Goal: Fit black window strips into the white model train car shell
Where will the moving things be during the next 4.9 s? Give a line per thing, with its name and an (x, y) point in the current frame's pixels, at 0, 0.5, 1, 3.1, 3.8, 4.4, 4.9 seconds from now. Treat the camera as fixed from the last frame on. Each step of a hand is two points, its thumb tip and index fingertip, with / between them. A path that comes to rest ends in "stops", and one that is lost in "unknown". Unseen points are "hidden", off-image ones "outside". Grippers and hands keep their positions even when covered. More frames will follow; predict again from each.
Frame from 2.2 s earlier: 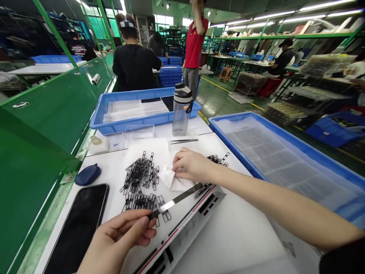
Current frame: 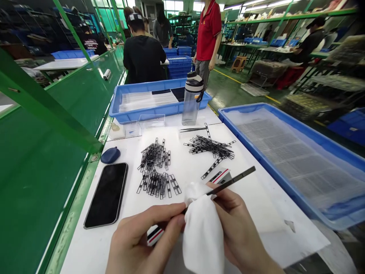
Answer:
dark tinted window strip: (217, 190) (202, 207) (185, 230) hidden (295, 205) (286, 207) (276, 222)
white wiping cloth: (202, 228) (234, 225) (270, 222) (182, 145) stops
white model train car shell with red stripe: (188, 207) (188, 207) (188, 207) (188, 207) (188, 207) (203, 214) (195, 234)

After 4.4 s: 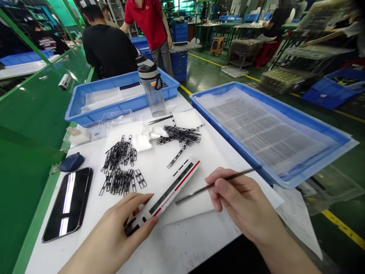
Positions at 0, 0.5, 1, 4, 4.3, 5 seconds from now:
dark tinted window strip: (218, 183) (221, 199) (192, 195) (169, 205) (169, 202) (174, 212)
white model train car shell with red stripe: (157, 205) (150, 229) (149, 223) (155, 237) (157, 233) (159, 238)
left hand: (157, 213)/(154, 199) (159, 221)/(160, 202) (158, 221)/(169, 198) unknown
right hand: (214, 180)/(206, 184) (210, 192)/(203, 163) (197, 191)/(189, 188) (148, 247)/(149, 223) (147, 245)/(147, 225) (155, 231)/(154, 223)

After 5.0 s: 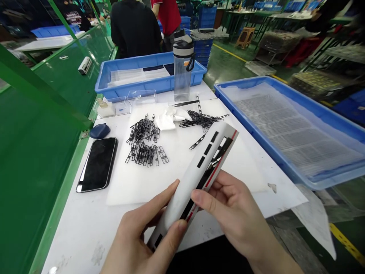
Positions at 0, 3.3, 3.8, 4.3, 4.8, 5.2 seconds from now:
dark tinted window strip: (205, 179) (263, 247) outside outside (270, 224) (282, 207)
white model train car shell with red stripe: (185, 202) (259, 270) outside outside outside (255, 272)
right hand: (192, 189)/(190, 183) (264, 187)/(255, 205) outside outside (297, 194)/(292, 181) outside/(258, 220)

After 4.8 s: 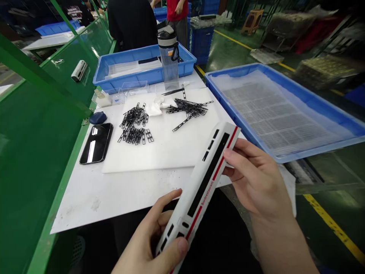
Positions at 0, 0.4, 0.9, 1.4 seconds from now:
dark tinted window strip: (209, 174) (210, 158) (209, 154) hidden
white model train car shell with red stripe: (191, 209) (185, 197) (182, 178) (188, 178)
left hand: (185, 229)/(175, 193) (177, 225)/(177, 186) (165, 214)/(159, 182) (148, 205)/(154, 174)
right hand: (223, 150)/(223, 141) (189, 193)/(192, 166) (173, 191)/(176, 181) (213, 186)/(215, 164)

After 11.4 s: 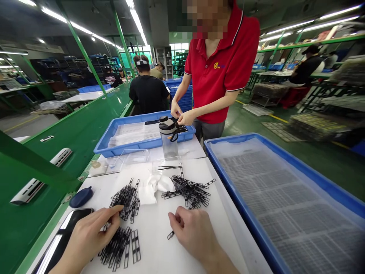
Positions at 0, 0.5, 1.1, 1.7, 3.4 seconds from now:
long black slotted window frame: (177, 226) (180, 218) (182, 211) (182, 211) (182, 215)
left hand: (117, 215)/(123, 210) (121, 216)/(125, 208) (120, 217)/(124, 209) (121, 217)/(125, 209) (6, 224)/outside
right hand: (173, 214)/(180, 228) (180, 204)/(182, 219) (181, 202)/(183, 191) (183, 201)/(180, 196) (184, 210)/(182, 211)

